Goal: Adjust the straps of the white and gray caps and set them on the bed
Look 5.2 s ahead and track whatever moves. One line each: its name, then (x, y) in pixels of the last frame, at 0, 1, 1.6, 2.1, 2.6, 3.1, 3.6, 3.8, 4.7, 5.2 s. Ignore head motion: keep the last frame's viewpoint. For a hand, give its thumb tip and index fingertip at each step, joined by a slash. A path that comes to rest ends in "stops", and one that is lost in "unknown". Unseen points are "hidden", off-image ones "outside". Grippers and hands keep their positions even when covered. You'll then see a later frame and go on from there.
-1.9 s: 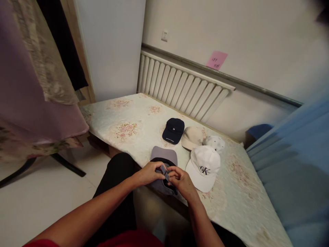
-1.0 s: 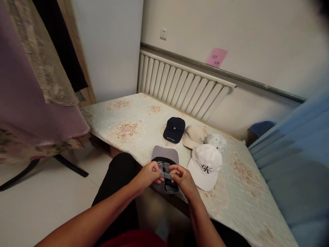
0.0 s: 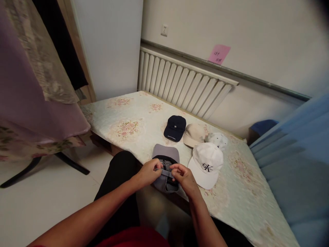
left hand: (160, 171)/(159, 171) (160, 166)/(158, 164) (160, 168)/(158, 166) (162, 170)/(161, 168) (161, 174)/(165, 171) (166, 173)/(166, 171) (169, 175)/(167, 175) stops
right hand: (172, 173)/(170, 168) (178, 168)/(177, 168) (176, 171)/(174, 168) (166, 173)/(166, 172) (170, 168)/(170, 170) (171, 168)/(172, 169) (173, 169)/(175, 167) (175, 167)/(175, 167) (171, 171)/(173, 171) (170, 173)/(172, 173)

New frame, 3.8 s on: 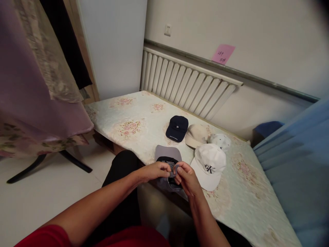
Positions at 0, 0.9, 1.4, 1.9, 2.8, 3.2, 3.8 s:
right hand: (177, 167)/(177, 167) (173, 172)/(175, 172) (172, 173)/(174, 173) (173, 174)/(175, 175) (174, 176)/(173, 177) stops

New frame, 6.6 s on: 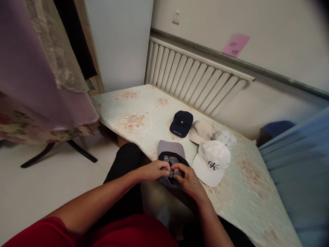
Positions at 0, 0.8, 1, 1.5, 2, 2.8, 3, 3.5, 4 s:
left hand: (170, 174)/(170, 175) (169, 176)/(170, 172) (168, 176)/(170, 173) (167, 176)/(169, 175) (172, 178)/(170, 174) (169, 178)/(170, 180) (167, 180)/(171, 181) (171, 184)/(173, 185) (166, 182)/(168, 183)
right hand: (176, 176)/(171, 170) (175, 175)/(171, 171) (175, 175)/(171, 171) (174, 176)/(171, 173) (175, 174)/(172, 172) (191, 171)/(191, 169) (196, 178)/(196, 179) (189, 160)/(187, 162) (180, 146)/(180, 150)

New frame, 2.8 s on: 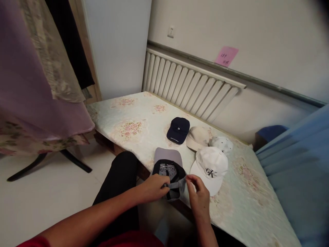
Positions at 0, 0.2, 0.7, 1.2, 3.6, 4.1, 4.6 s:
gray baseball cap: (169, 174) (169, 174) (169, 173) (166, 172) (168, 196) (168, 193) (168, 191)
left hand: (167, 188)/(167, 191) (164, 191)/(169, 192) (169, 195)/(170, 197) (162, 193)/(165, 194) (172, 174)/(181, 177) (161, 166)/(169, 170) (157, 167)/(163, 168)
right hand: (189, 181)/(188, 178) (194, 187)/(195, 188) (187, 168)/(185, 170) (177, 154)/(178, 158) unknown

